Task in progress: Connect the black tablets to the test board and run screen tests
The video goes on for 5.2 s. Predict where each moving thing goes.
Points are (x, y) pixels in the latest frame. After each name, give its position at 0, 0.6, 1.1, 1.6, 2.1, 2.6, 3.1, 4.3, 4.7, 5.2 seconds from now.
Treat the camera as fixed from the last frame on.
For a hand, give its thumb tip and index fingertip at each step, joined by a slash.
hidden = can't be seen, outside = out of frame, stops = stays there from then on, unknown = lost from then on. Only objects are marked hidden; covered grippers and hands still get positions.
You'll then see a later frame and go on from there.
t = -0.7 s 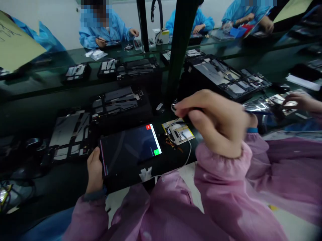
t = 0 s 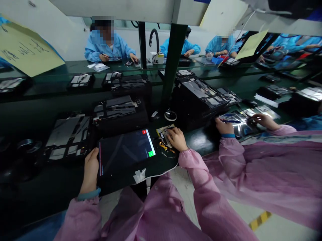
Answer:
black tablet: (126, 151) (126, 151) (126, 151) (126, 151) (126, 151) (126, 151) (126, 151) (123, 171) (130, 152) (128, 153)
left hand: (98, 149)/(99, 147) (106, 160)/(107, 150) (168, 161)/(169, 162) (166, 157)/(167, 148) (158, 137)/(158, 140) (158, 138)/(159, 139) (158, 138)/(158, 140) (82, 181)/(85, 176) (104, 166)/(112, 156) (104, 168)/(109, 158)
right hand: (168, 134)/(167, 130) (179, 147)/(171, 146) (169, 161)/(168, 162) (176, 150)/(172, 151) (163, 138)/(163, 137) (162, 138)/(163, 135) (162, 136)/(162, 134) (160, 150)/(156, 141) (160, 144)/(153, 139) (131, 169)/(136, 144)

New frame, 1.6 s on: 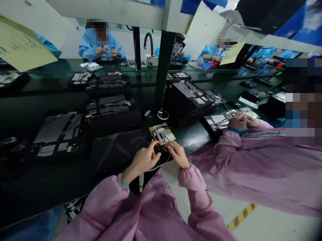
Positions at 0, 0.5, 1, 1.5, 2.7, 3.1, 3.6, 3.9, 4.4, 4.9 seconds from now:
black tablet: (121, 151) (121, 151) (121, 151) (121, 151) (115, 163) (122, 147) (121, 148) (118, 148) (108, 143) (122, 71)
left hand: (157, 151)/(159, 143) (151, 134)/(151, 136) (150, 135)/(151, 136) (151, 135)/(151, 137) (74, 172)/(77, 167) (97, 161)/(105, 152) (96, 163)/(101, 153) (87, 158)/(91, 153) (86, 152)/(83, 141) (106, 140)/(116, 141)
right hand: (167, 145)/(163, 146) (155, 135)/(156, 134) (155, 134)/(155, 132) (154, 132)/(154, 131) (152, 143)/(148, 136) (152, 140)/(145, 135) (124, 164)/(129, 140) (127, 168)/(123, 145) (135, 147)/(116, 135) (135, 82)/(130, 73)

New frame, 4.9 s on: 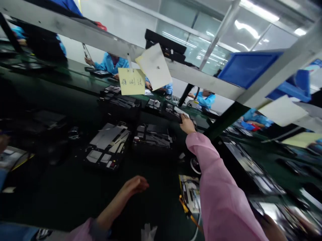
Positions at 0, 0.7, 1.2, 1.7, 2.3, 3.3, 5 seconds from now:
black tablet: (179, 114) (170, 124) (170, 129) (169, 139) stops
black tablet: (153, 137) (153, 137) (157, 135) (158, 140) (150, 193) (145, 196) (145, 200)
left hand: (141, 177)/(146, 180) (142, 177)/(147, 180) (141, 143)/(136, 132) (141, 143)/(138, 133) (114, 213)/(116, 201) (117, 213)/(116, 190) unknown
right hand: (182, 125)/(180, 115) (176, 128)/(176, 124) (173, 137)/(173, 133) unknown

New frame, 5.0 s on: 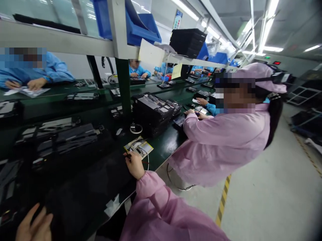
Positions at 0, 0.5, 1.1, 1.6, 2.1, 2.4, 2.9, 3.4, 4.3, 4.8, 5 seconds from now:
black tablet: (88, 191) (84, 191) (86, 197) (90, 191) (90, 181) stops
orange flex cable: (144, 161) (144, 161) (144, 161) (144, 161) hidden hidden hidden (135, 157) stops
right hand: (127, 159)/(123, 155) (126, 160)/(124, 158) (121, 160)/(119, 157) (120, 159)/(118, 156) (133, 149)/(132, 150) (135, 148)/(132, 147) (130, 153)/(127, 152) (141, 151)/(137, 149) (136, 147)/(133, 149) (138, 150)/(133, 149) (138, 150)/(132, 149)

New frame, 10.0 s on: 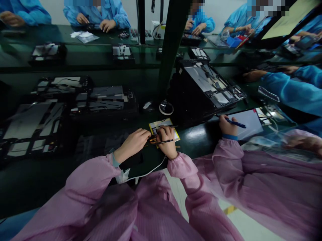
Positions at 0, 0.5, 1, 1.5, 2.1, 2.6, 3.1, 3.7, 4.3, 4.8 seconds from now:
orange flex cable: (156, 143) (156, 143) (156, 143) (156, 143) (156, 143) (159, 146) (162, 149) (163, 147) stops
left hand: (148, 138)/(151, 138) (153, 136)/(154, 136) (152, 137)/(151, 137) (152, 137)/(152, 137) (152, 137)/(152, 138) (160, 144)/(163, 140) (153, 143)/(157, 143) (148, 143)/(150, 146) (149, 146)/(150, 150) (150, 147)/(150, 150)
right hand: (158, 135)/(156, 132) (158, 135)/(156, 132) (157, 135)/(156, 132) (158, 135)/(156, 132) (157, 139)/(153, 137) (166, 140)/(160, 137) (170, 156)/(164, 151) (182, 155)/(178, 152) (178, 149)/(177, 147) (174, 151)/(173, 148)

